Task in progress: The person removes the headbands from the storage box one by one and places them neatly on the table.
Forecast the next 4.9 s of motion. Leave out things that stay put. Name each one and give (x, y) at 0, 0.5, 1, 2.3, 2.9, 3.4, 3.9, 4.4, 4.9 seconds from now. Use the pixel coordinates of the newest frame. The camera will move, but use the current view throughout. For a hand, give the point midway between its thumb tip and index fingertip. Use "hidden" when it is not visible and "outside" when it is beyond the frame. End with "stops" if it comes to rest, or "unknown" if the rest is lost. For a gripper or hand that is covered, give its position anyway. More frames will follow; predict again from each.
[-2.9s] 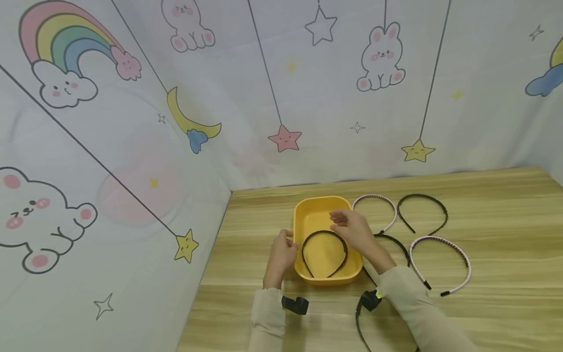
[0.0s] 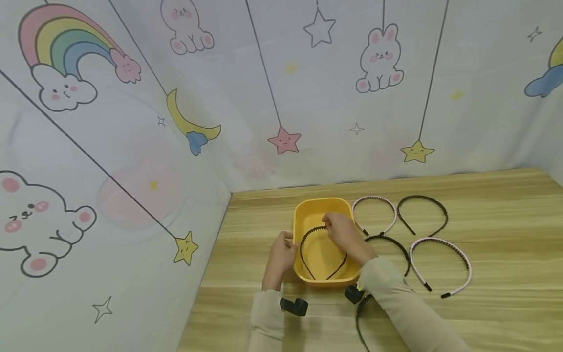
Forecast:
black toothed headband: (324, 251) (330, 249) (336, 247) (365, 265) (376, 277) (391, 287) (409, 300) (428, 312) (444, 321)
right hand: (319, 221) (325, 218) (334, 216) (361, 230) (371, 241) (386, 250) (402, 261) (420, 272) (434, 281)

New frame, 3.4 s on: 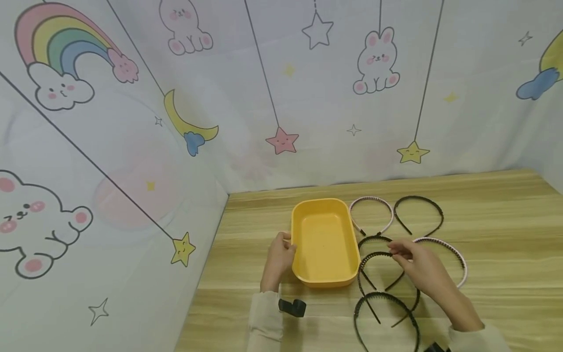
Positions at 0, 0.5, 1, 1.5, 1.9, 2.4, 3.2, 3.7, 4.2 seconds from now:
black toothed headband: (389, 286) (406, 299) (425, 311) (441, 320) (448, 325) (455, 330) stops
right hand: (383, 249) (399, 260) (417, 271) (431, 280) (437, 287) (446, 295) stops

